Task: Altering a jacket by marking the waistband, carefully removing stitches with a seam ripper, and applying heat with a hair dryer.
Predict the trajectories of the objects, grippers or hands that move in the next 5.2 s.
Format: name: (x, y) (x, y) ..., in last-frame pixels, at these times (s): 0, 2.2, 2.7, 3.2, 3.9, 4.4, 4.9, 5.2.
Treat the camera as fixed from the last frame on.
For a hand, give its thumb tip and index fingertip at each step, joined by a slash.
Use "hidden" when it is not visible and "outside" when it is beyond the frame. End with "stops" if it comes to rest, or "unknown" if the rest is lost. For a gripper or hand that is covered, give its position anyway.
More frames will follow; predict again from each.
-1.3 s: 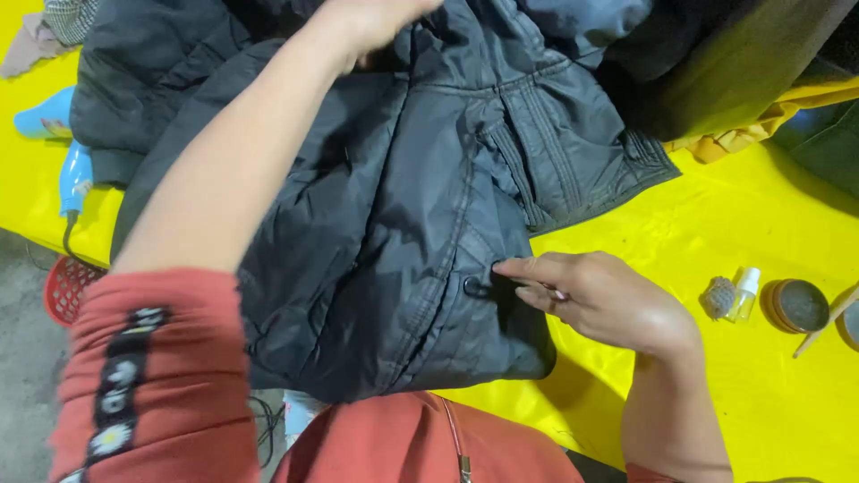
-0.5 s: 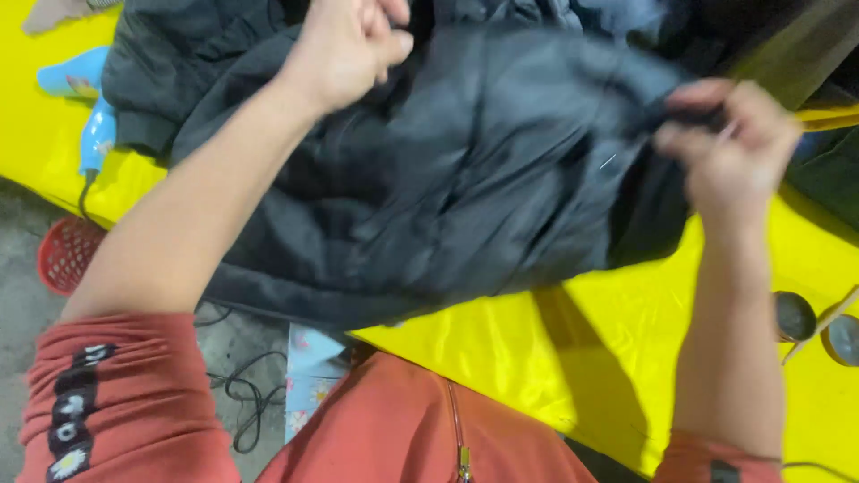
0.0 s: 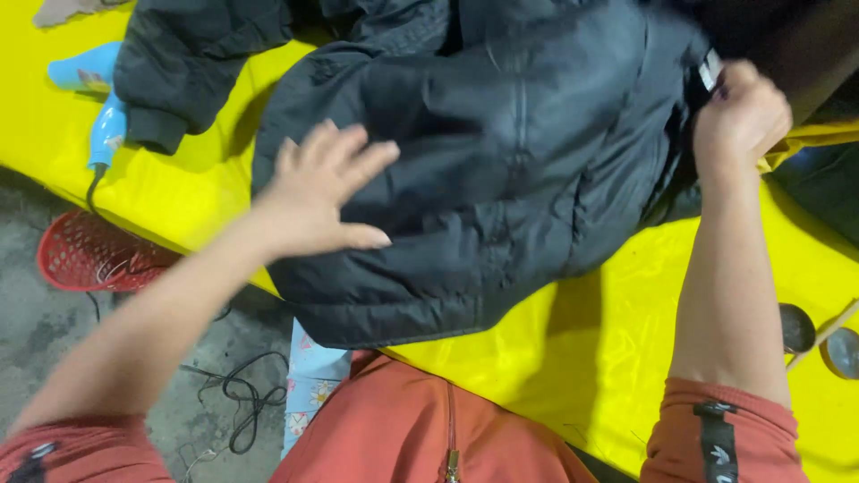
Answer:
black padded jacket: (470, 168) (575, 157) (543, 187) (509, 205) (498, 198) (509, 166) (492, 96) (471, 129)
pink thread snips: (715, 78) hidden (841, 106) (766, 82) (827, 76) outside hidden hidden
left hand: (384, 239)/(393, 147) (194, 59)/(172, 34) unknown

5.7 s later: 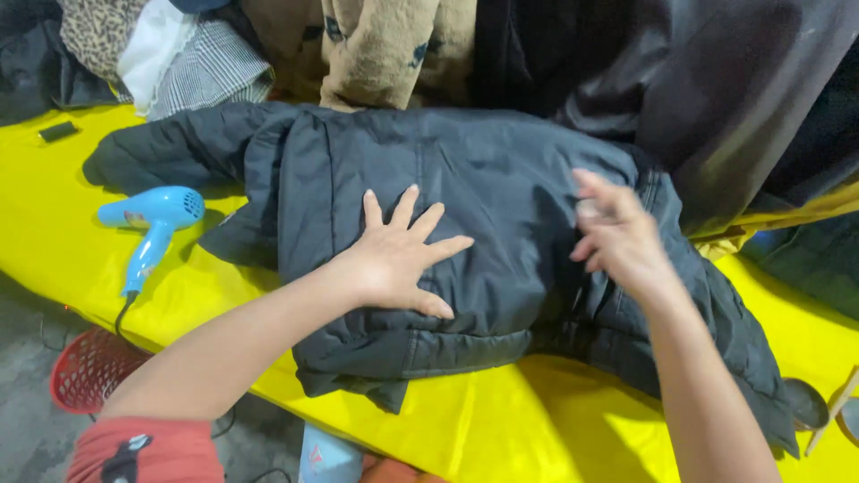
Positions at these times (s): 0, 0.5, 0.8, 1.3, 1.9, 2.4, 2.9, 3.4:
black padded jacket: (463, 235) (466, 223) (463, 227) (450, 231) (437, 210) (433, 219) (420, 232) (444, 250)
pink thread snips: hidden (590, 210) (563, 252) (606, 240) hidden hidden hidden hidden
left hand: (452, 312)/(462, 239) (445, 284)/(450, 224) (444, 282)/(445, 225) (383, 332)/(371, 329) (471, 331)/(451, 271) (445, 333)/(444, 308) (405, 316)/(399, 318) (388, 341)/(376, 343)
right hand: (588, 203)/(587, 176) (569, 212)/(567, 190) (545, 232)/(539, 204) (573, 246)/(571, 228) (546, 253)/(526, 240) (518, 323)/(491, 305) (546, 348)/(540, 342) (495, 204)/(480, 184)

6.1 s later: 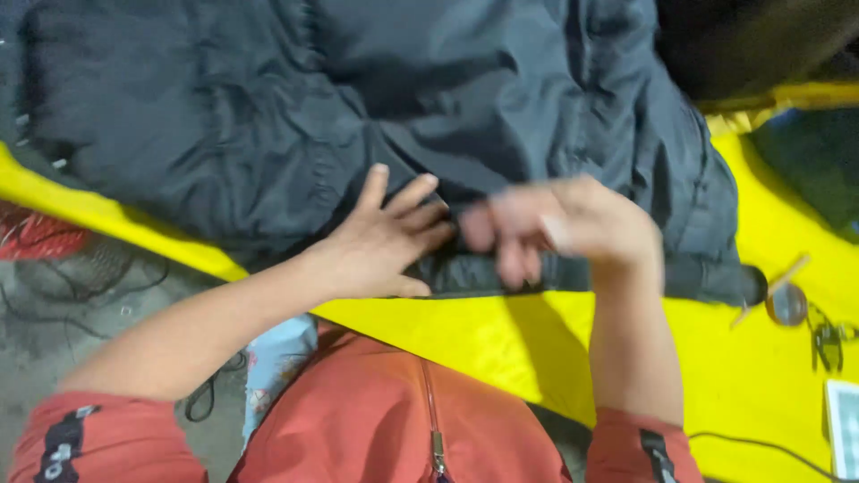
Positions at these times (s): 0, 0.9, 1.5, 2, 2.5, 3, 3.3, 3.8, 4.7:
black padded jacket: (389, 121) (416, 121) (416, 121) (416, 121) (416, 121) (416, 121) (416, 121) (440, 109) (424, 101)
pink thread snips: hidden (517, 257) (644, 257) (730, 257) (714, 249) (748, 303) (765, 331) (757, 374) (757, 374)
left hand: (425, 293)/(449, 233) (440, 285)/(446, 210) (444, 289)/(446, 207) (524, 276)/(515, 237) (578, 258)/(596, 202) (577, 261)/(598, 194) (584, 250)/(597, 189) (580, 224)/(630, 191) (576, 227)/(652, 214)
right hand: (541, 246)/(513, 260) (492, 220)/(452, 219) (613, 213)/(562, 209) (705, 212)/(663, 203) (679, 217)/(653, 209) (661, 242)/(675, 233) (711, 320)/(731, 319) (727, 277)/(758, 273) (741, 210)/(737, 219)

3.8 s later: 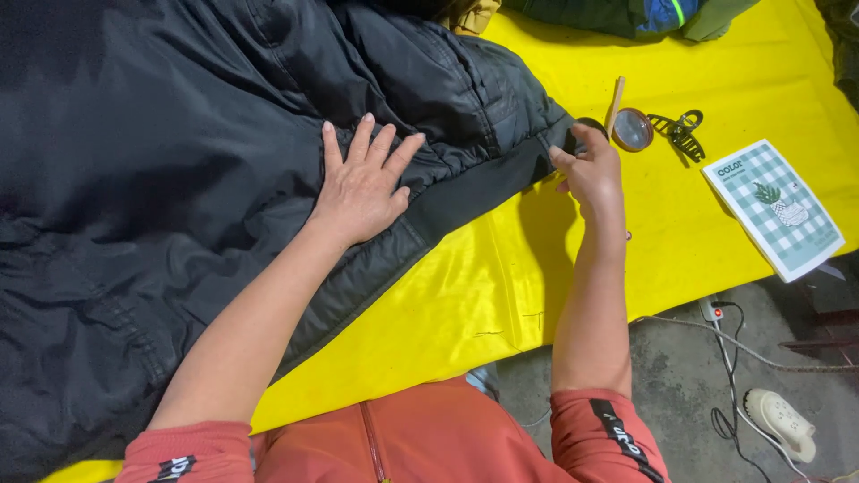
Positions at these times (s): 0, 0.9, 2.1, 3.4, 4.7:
black padded jacket: (215, 174) (190, 181) (186, 217) stops
small gray scrubbing ball: hidden (534, 133) (341, 261) (346, 247) (349, 263)
left hand: (406, 190)/(422, 137) (405, 195)/(449, 146) (318, 224)/(339, 195) (331, 230)/(338, 194) (324, 225)/(338, 193)
right hand: (551, 150)/(575, 128) (516, 92)/(519, 102) (346, 253)/(344, 253) (358, 248)/(368, 249) (357, 264)/(357, 264)

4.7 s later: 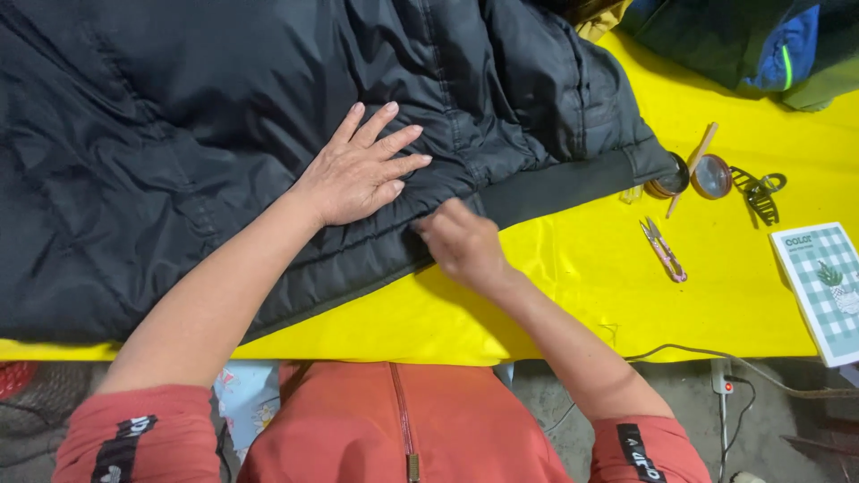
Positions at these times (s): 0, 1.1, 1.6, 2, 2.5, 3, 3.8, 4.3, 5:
small gray scrubbing ball: (420, 225) (371, 251) (388, 243) (433, 209) (442, 201) (479, 186) (327, 264) (359, 259) (390, 245)
left hand: (405, 184)/(426, 157) (401, 181)/(425, 156) (401, 181)/(425, 156) (402, 177)/(420, 153) (399, 172)/(420, 153) (376, 254)/(387, 222) (353, 308)/(367, 210) stops
right hand: (427, 228)/(428, 229) (392, 245)/(383, 249) (410, 235)/(402, 235) (438, 215)/(436, 217) (441, 208)/(441, 211) (475, 191)/(473, 180) (351, 264)/(343, 263) (375, 262)/(373, 257) (408, 253)/(400, 250)

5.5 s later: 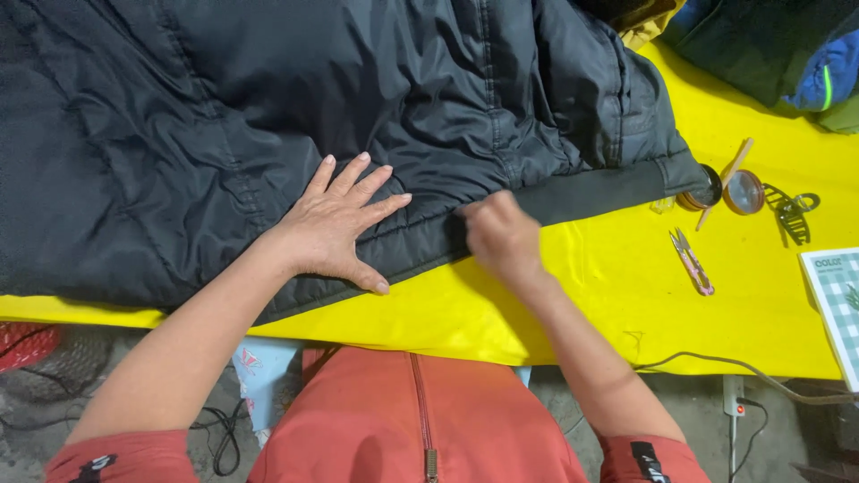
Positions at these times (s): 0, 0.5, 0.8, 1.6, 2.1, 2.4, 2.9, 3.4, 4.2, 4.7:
small gray scrubbing ball: (463, 212) (529, 181) (321, 260) (415, 199) (404, 219) (498, 189) (531, 193) (587, 139) (610, 56) (601, 73)
left hand: (392, 297)/(404, 199) (327, 285)/(320, 245) (328, 310)/(320, 233) (331, 312)/(317, 228) (332, 311)/(318, 228) (332, 313)/(317, 227) (331, 308)/(313, 232) (192, 294)/(78, 293) (272, 270)/(150, 231) (269, 345)/(237, 263)
right hand: (474, 214)/(472, 213) (525, 185)/(524, 176) (343, 285)/(333, 278) (420, 209)/(421, 209) (409, 230)/(405, 220) (492, 193)/(489, 191) (534, 199)/(531, 189) (583, 138)/(587, 131) (620, 69)/(618, 64) (624, 64)/(626, 61)

